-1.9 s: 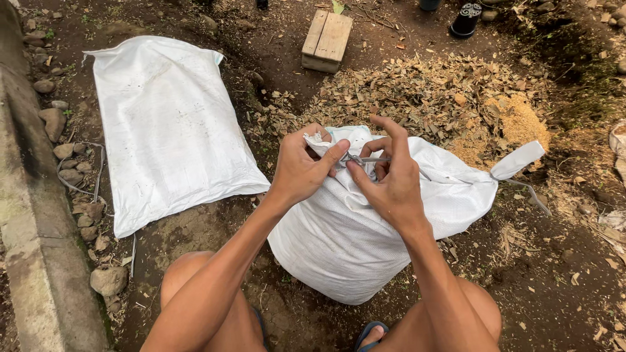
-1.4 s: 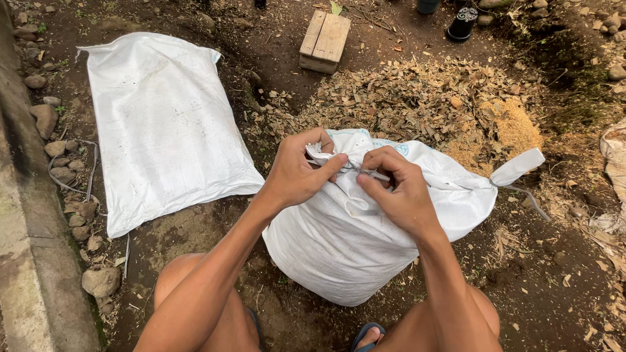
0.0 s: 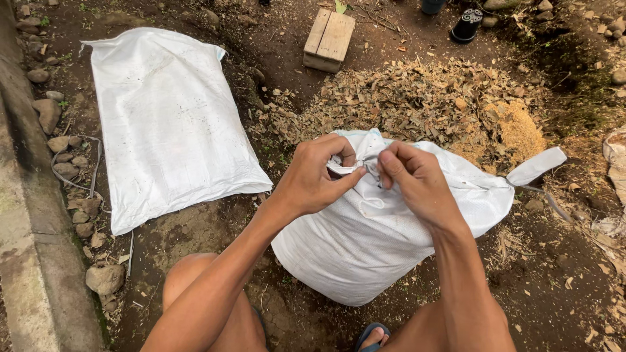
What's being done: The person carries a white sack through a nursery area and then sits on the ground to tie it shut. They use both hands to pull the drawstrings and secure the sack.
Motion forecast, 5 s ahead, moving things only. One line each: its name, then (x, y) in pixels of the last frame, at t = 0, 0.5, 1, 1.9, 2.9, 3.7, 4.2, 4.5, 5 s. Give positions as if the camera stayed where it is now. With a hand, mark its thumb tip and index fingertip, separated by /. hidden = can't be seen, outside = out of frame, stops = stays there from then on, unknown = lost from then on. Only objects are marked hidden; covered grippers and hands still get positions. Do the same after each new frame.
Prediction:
grey drawstring: (370, 168) (369, 182) (358, 202) (377, 184) (378, 164) (375, 160) stops
left hand: (360, 171)/(345, 165) (361, 209)/(359, 198) (336, 199)/(362, 180) (362, 188)/(353, 180) (371, 174)/(365, 164) (368, 171)/(366, 164) (368, 172)/(366, 167) (366, 169)/(363, 163) (365, 179)/(361, 173)
right hand: (381, 157)/(375, 170) (384, 188)/(376, 192) (378, 218)/(371, 218) (395, 187)/(390, 185) (444, 162)/(448, 135) (399, 166)/(423, 164) (376, 177)/(383, 168) (376, 172)/(387, 159) (378, 154)/(378, 164)

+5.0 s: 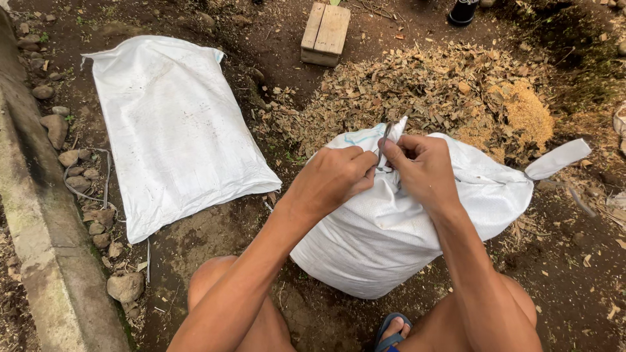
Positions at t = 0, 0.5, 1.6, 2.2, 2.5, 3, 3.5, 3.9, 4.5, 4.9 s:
grey drawstring: (380, 152) (366, 158) (359, 158) (372, 176) (367, 174) (359, 142) (366, 165) (369, 164) (369, 160) (373, 142)
left hand: (372, 172)/(367, 166) (359, 182)/(353, 177) (357, 172)/(354, 167) (365, 177)/(362, 173) (364, 171)/(356, 167) (366, 173)/(372, 158) (364, 167)/(362, 158) (363, 165)/(361, 155) (363, 156)/(360, 147) (372, 163)/(368, 156)
right hand: (383, 145)/(383, 156) (365, 156)/(370, 170) (376, 161)/(377, 173) (380, 152)/(376, 166) (382, 152)/(377, 163) (387, 146)/(378, 158) (386, 147)/(377, 160) (387, 147)/(378, 158) (386, 149)/(378, 156) (395, 146)/(389, 156)

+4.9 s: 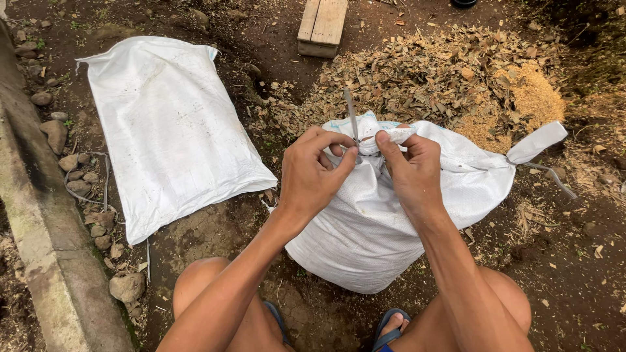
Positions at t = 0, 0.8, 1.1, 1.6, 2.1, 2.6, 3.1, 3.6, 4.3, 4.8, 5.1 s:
filled white woven sack with blue print: (379, 203) (377, 203) (376, 203) (376, 203) (377, 203) (376, 203) (373, 203) (369, 200) stops
grey drawstring: (355, 132) (360, 149) (362, 139) (366, 137) (369, 138) (362, 141) (359, 143) (360, 125) (362, 128) stops
left hand: (355, 154)/(351, 146) (362, 162)/(349, 156) (356, 152)/(350, 146) (360, 152)/(359, 142) (366, 154)/(359, 147) (368, 157)/(358, 158) (365, 164)/(349, 161) (360, 134)/(353, 128) (359, 143)/(347, 141) (358, 146)/(353, 146) (355, 143)/(351, 140)
right hand: (380, 135)/(375, 146) (381, 134)/(377, 145) (384, 131)/(378, 143) (381, 134)/(374, 141) (380, 136)/(374, 139) (379, 136)/(374, 141) (379, 134)/(378, 145) (382, 130)/(371, 125) (381, 121)/(369, 122) (386, 117)/(371, 117) (379, 119)/(367, 118)

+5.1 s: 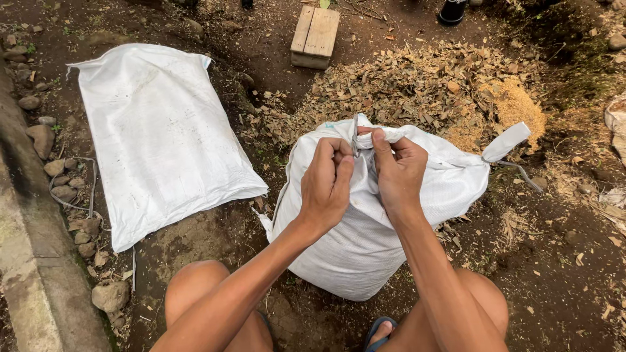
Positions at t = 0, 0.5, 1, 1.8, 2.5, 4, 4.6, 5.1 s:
filled white woven sack with blue print: (364, 207) (363, 207) (360, 207) (359, 208) (360, 212) (353, 213) (348, 213) (347, 213)
grey drawstring: (355, 143) (355, 142) (387, 173) (347, 198) (324, 207) hidden hidden (338, 153)
left hand: (352, 155)/(348, 152) (357, 150)/(347, 150) (334, 152)/(329, 162) (342, 158)/(340, 166) (325, 161)/(327, 169) (344, 141)/(339, 127) (335, 151)/(330, 134) (337, 143)/(329, 134)
right hand: (375, 132)/(363, 131) (374, 132)/(362, 133) (371, 136)/(361, 135) (347, 164)/(348, 150) (348, 192)/(324, 165) (342, 147)/(342, 126) (341, 159)/(348, 138) (360, 143)/(361, 131)

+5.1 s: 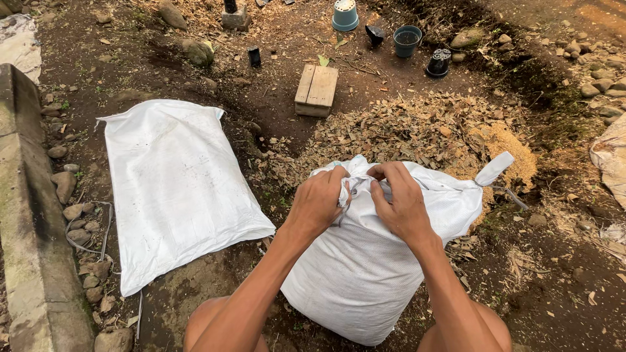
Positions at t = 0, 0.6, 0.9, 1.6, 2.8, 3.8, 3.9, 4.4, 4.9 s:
filled white woven sack with blue print: (364, 249) (363, 248) (362, 248) (361, 248) (363, 248) (363, 246) (362, 246) (361, 244) (359, 237)
grey drawstring: (352, 193) (353, 188) (352, 190) (349, 191) (352, 190) hidden hidden hidden (332, 182)
left hand: (351, 184)/(344, 175) (349, 182)/(343, 174) (346, 184)/(339, 176) (345, 186)/(337, 177) (347, 186)/(339, 176) (350, 173)/(337, 171) (345, 171)/(334, 172) (342, 165)/(332, 171) (324, 152)/(313, 159)
right hand: (373, 183)/(373, 172) (368, 185)/(374, 173) (366, 184)/(372, 178) (359, 186)/(375, 188) (361, 185)/(374, 179) (361, 184)/(370, 182) (360, 183)/(369, 182) (360, 178)/(368, 181) (372, 168)/(377, 175)

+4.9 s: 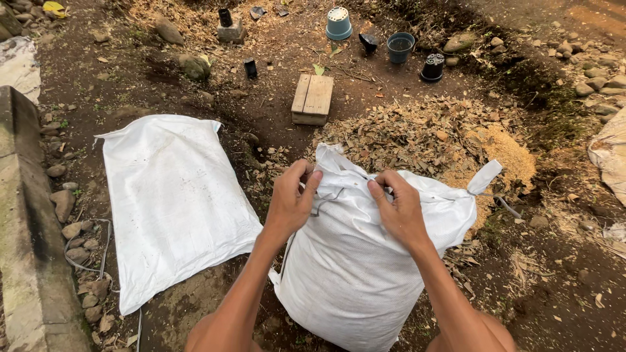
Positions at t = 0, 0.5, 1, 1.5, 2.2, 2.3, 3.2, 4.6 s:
grey drawstring: (331, 198) (350, 198) (357, 201) (361, 202) (374, 204) (376, 203) (395, 193) (407, 193)
left hand: (321, 170)/(311, 177) (344, 189)/(339, 180) (339, 199)/(335, 190) (341, 205)/(336, 195) (336, 196)/(340, 179) (335, 195)/(339, 179) (336, 190)/(336, 181) (332, 191)/(329, 187)
right hand: (370, 183)/(375, 190) (353, 201)/(362, 202) (367, 193)/(370, 189) (362, 205)/(363, 194) (377, 193)/(377, 189) (378, 191)/(378, 192) (403, 170)/(397, 180) (436, 177)/(446, 187)

